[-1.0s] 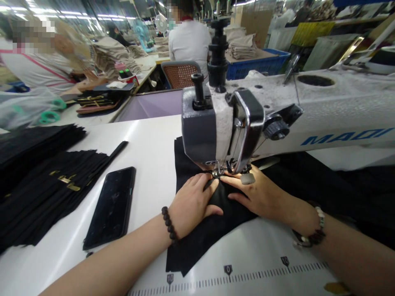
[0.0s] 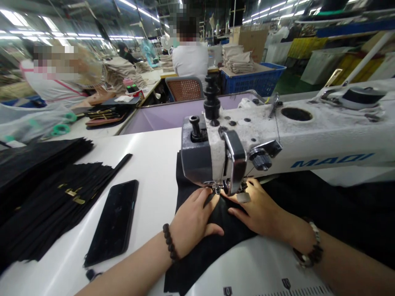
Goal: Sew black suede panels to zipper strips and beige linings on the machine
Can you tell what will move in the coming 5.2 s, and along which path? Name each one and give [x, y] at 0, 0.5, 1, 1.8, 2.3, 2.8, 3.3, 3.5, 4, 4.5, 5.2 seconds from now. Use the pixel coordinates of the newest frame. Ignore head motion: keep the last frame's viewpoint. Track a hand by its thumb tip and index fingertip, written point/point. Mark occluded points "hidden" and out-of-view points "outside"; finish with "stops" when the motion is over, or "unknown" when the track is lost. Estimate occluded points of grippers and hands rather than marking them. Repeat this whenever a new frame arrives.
black suede panel with zipper: [235, 225] [233, 225] [267, 196] [264, 202] [236, 221] [238, 220] [258, 206] [258, 204] [244, 198] [233, 197] [261, 203]
left hand: [224, 235]/[219, 196] [215, 268]/[216, 208] [209, 197]/[210, 191] [209, 223]/[211, 217] [218, 211]/[218, 197] [218, 210]/[219, 195] [220, 211]/[218, 197] [220, 211]/[218, 197] [218, 210]/[219, 194] [217, 208]/[217, 195] [219, 212]/[218, 198]
right hand: [232, 207]/[227, 202] [231, 207]/[223, 198] [233, 196]/[221, 194] [239, 198]/[223, 193] [241, 199]/[220, 194] [240, 198]/[224, 201] [293, 172]/[287, 165] [277, 175]/[275, 171] [271, 182]/[265, 167] [260, 178]/[249, 169] [302, 186]/[289, 170]

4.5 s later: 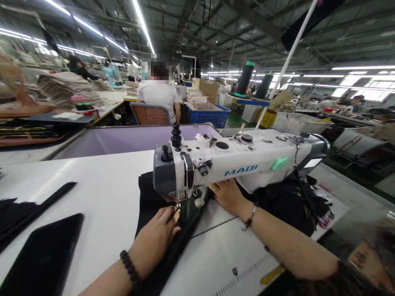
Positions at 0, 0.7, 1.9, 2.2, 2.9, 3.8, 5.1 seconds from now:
black suede panel with zipper: [195, 212] [215, 211] [216, 216] [216, 216] [214, 219] [199, 237] [198, 234]
right hand: [215, 192]/[207, 186] [237, 192]/[231, 183] [239, 199]/[237, 194] [240, 199]/[237, 193] [236, 200]/[233, 194] [191, 219]/[184, 214] [193, 214]/[191, 216]

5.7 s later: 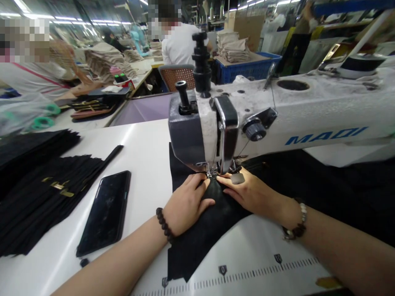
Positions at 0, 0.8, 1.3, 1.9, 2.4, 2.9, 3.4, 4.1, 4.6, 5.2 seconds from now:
black suede panel with zipper: [231, 211] [230, 211] [228, 210] [229, 208] [229, 207] [229, 207] [229, 206] [228, 204] [227, 204] [268, 234]
left hand: [214, 200]/[211, 184] [213, 200]/[211, 182] [212, 200]/[211, 182] [211, 200]/[211, 182] [211, 199]/[209, 181] [211, 198]/[209, 181] [210, 196]/[210, 179] [211, 194]/[209, 179] [210, 195]/[209, 178] [195, 202]/[199, 202]
right hand: [226, 188]/[215, 180] [223, 190]/[214, 179] [224, 188]/[213, 179] [223, 188]/[213, 180] [223, 187]/[214, 179] [222, 187]/[214, 181] [222, 184]/[213, 178] [221, 184]/[213, 177] [221, 185]/[216, 182] [245, 214]/[238, 197]

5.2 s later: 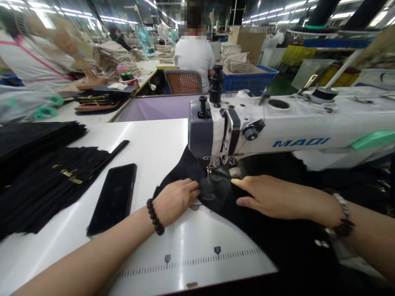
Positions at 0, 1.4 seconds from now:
black suede panel with zipper: [256, 220] [221, 231]
left hand: [196, 193]/[199, 195] [210, 196]/[211, 181]
right hand: [239, 203]/[234, 190] [218, 191]/[213, 177]

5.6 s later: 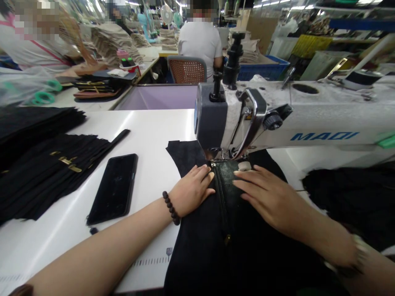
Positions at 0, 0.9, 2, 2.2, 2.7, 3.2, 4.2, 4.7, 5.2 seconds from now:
black suede panel with zipper: [228, 224] [227, 224] [227, 225] [227, 226] [227, 218] [230, 227] [234, 231] [234, 226] [234, 227]
left hand: [215, 191]/[215, 175] [215, 191]/[213, 175] [214, 189]/[212, 174] [214, 189]/[211, 173] [212, 233]/[220, 212] outside/[221, 254] outside/[223, 281] [224, 278]/[226, 276] [208, 237]/[215, 241]
right hand: [243, 193]/[233, 181] [229, 176]/[217, 168] [231, 181]/[218, 171] [237, 188]/[217, 181] [248, 271]/[226, 241] [259, 276]/[230, 259] [268, 291]/[238, 265] [269, 278]/[241, 260] [267, 282]/[242, 263]

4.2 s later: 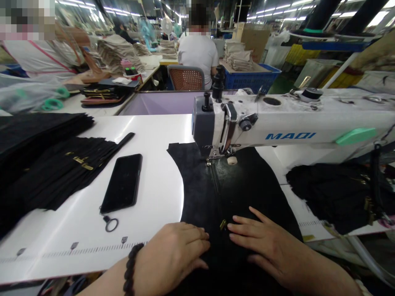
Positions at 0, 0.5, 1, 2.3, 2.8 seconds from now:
black suede panel with zipper: [225, 214] [223, 208] [223, 209] [226, 222] [226, 219]
left hand: [213, 263]/[214, 250] [212, 236]/[216, 244] [202, 213]/[208, 218] [177, 284]/[206, 266] outside/[210, 277]
right hand: [250, 259]/[227, 241] [250, 245]/[229, 234] [249, 250]/[230, 238] [238, 240]/[221, 238] [239, 247]/[231, 224]

